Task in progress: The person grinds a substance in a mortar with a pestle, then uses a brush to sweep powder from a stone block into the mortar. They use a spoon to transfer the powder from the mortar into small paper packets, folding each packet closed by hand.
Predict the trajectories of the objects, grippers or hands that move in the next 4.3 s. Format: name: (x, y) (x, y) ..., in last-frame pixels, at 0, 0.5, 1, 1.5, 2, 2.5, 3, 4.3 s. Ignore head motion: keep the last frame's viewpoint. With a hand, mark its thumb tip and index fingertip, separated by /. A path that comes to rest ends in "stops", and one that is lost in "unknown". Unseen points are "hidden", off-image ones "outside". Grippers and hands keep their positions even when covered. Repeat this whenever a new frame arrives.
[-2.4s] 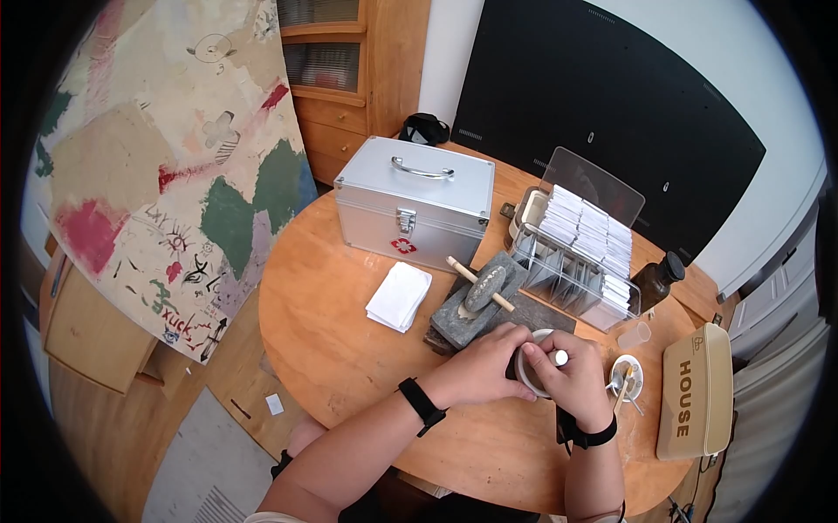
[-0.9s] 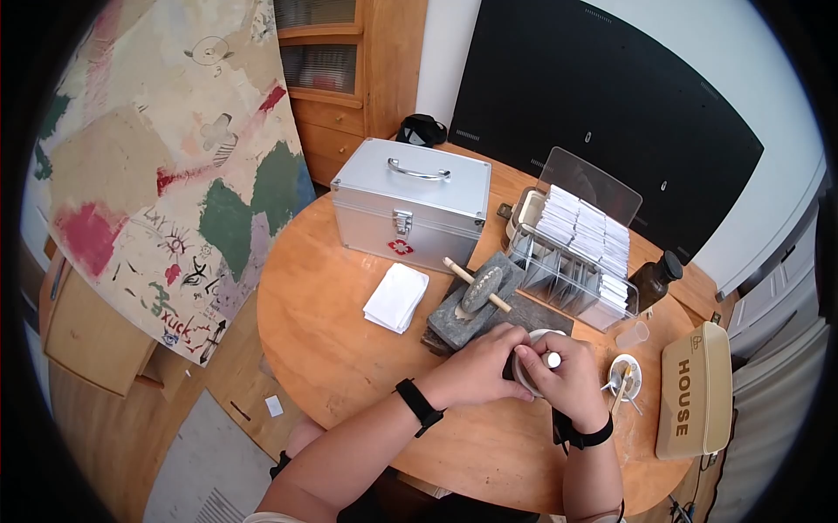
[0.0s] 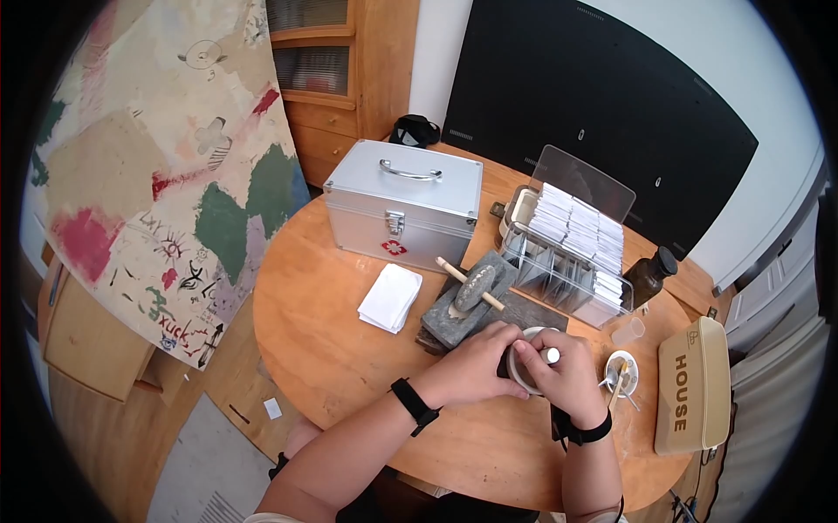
right hand: (516, 347)/(526, 354) (523, 346)/(534, 358) (531, 343)/(544, 353) (527, 349)/(537, 353) (531, 351)/(541, 357) (534, 349)/(543, 352) (538, 345)/(548, 353) (531, 345)/(539, 347)

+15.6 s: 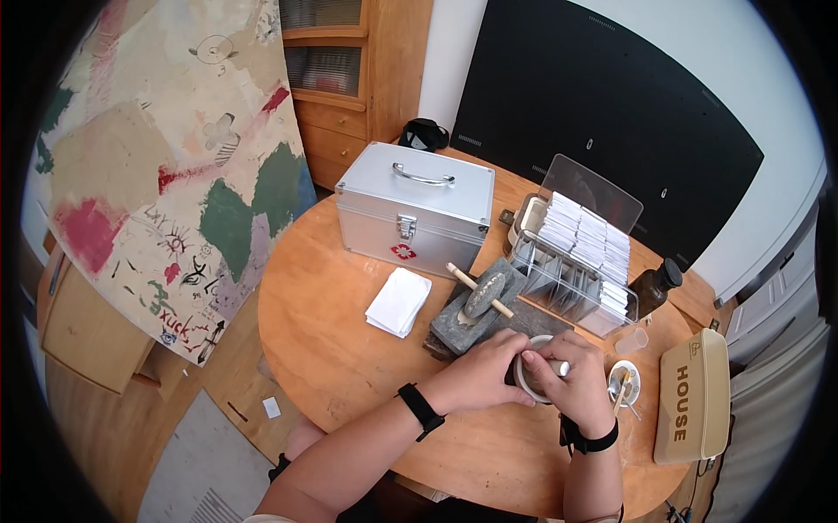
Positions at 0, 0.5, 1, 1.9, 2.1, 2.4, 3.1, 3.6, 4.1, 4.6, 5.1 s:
white ceramic pestle: (550, 370) (549, 370) (550, 369) (560, 358) (567, 366) (559, 370) (557, 363) (561, 370) (574, 359) (560, 359) (557, 371)
right hand: (527, 359)/(535, 357) (528, 359)/(535, 357) (530, 359)/(537, 357) (546, 343)/(553, 349) (553, 348)/(560, 359) (544, 354)/(551, 362) (544, 346)/(552, 353) (544, 358)/(550, 364) (557, 350)/(563, 356) (544, 348)/(551, 349) (540, 357)/(545, 363)

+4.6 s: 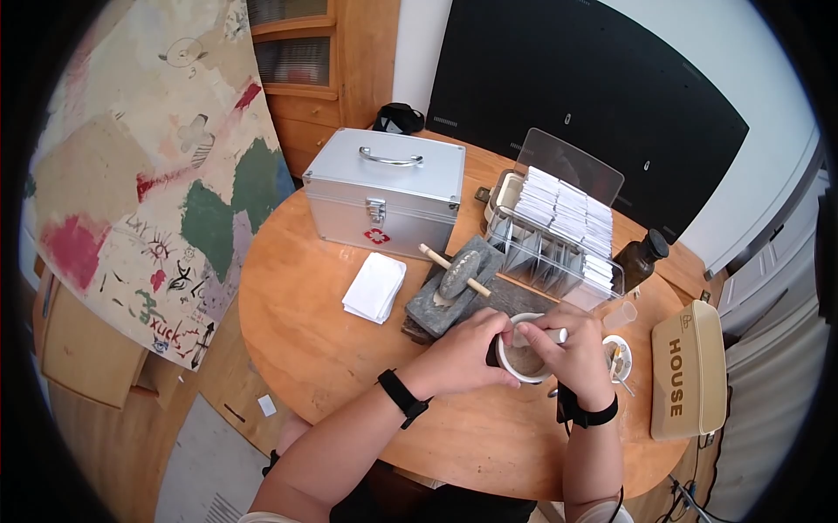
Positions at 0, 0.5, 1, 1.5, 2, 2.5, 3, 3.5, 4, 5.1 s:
white ceramic pestle: (542, 337) (539, 350) (548, 343) (550, 339) (547, 339) (540, 348) (556, 344) (554, 350) (560, 342) (537, 342)
right hand: (523, 327)/(532, 327) (520, 336)/(527, 342) (532, 328)/(538, 332) (534, 322)/(542, 330) (532, 324)/(539, 330) (523, 336)/(529, 338) (538, 330)/(547, 335) (539, 332)/(549, 339) (546, 322)/(557, 331) (518, 329)/(527, 331)

